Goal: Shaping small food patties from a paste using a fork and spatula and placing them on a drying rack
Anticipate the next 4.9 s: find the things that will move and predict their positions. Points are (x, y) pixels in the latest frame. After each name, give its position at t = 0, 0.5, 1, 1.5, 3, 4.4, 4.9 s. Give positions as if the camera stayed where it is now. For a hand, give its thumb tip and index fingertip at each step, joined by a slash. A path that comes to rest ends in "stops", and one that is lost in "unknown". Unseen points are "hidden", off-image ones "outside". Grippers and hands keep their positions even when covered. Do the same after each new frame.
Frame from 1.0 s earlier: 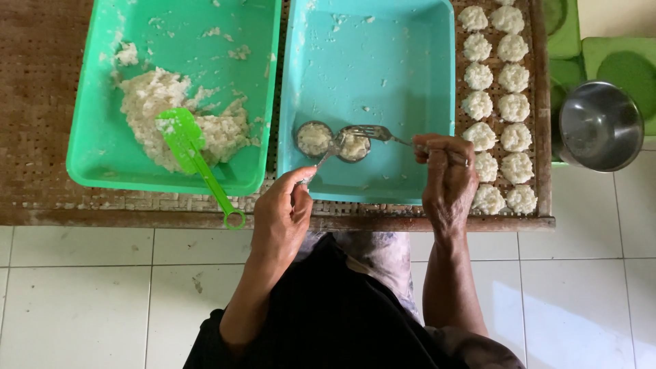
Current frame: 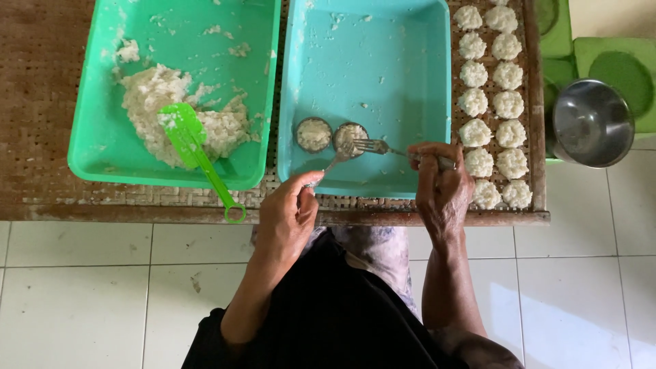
metal fork: (327, 169) (309, 167) (310, 170) (311, 163) (301, 164) (316, 171) (317, 166)
metal fork: (403, 154) (405, 151) (388, 137) (392, 141) (385, 147) (404, 138) (402, 134)
left hand: (305, 192)/(319, 173) (288, 194)/(302, 173) (288, 196)/(301, 175) (294, 187)/(307, 165) (279, 194)/(292, 171) (293, 197)/(308, 175) (297, 189)/(312, 169)
right hand: (429, 154)/(417, 153) (433, 150)/(423, 149) (417, 133)/(408, 135) (426, 138)/(416, 140) (407, 138)/(403, 141) (441, 129)/(430, 130) (436, 126)/(424, 127)

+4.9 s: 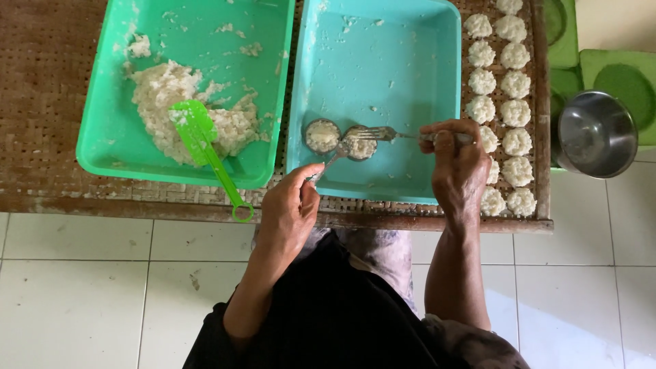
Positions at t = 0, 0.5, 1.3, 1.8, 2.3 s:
metal fork: (326, 165) (329, 163) (293, 164) stops
metal fork: (411, 136) (410, 136) (379, 131) (372, 125) (371, 124)
left hand: (306, 188)/(321, 168) (309, 186)/(323, 166) (272, 193)/(285, 172) stops
right hand: (446, 129)/(434, 129) (436, 132)/(427, 130) (410, 124)/(399, 124) (401, 114)/(388, 117) (404, 116)/(389, 116)

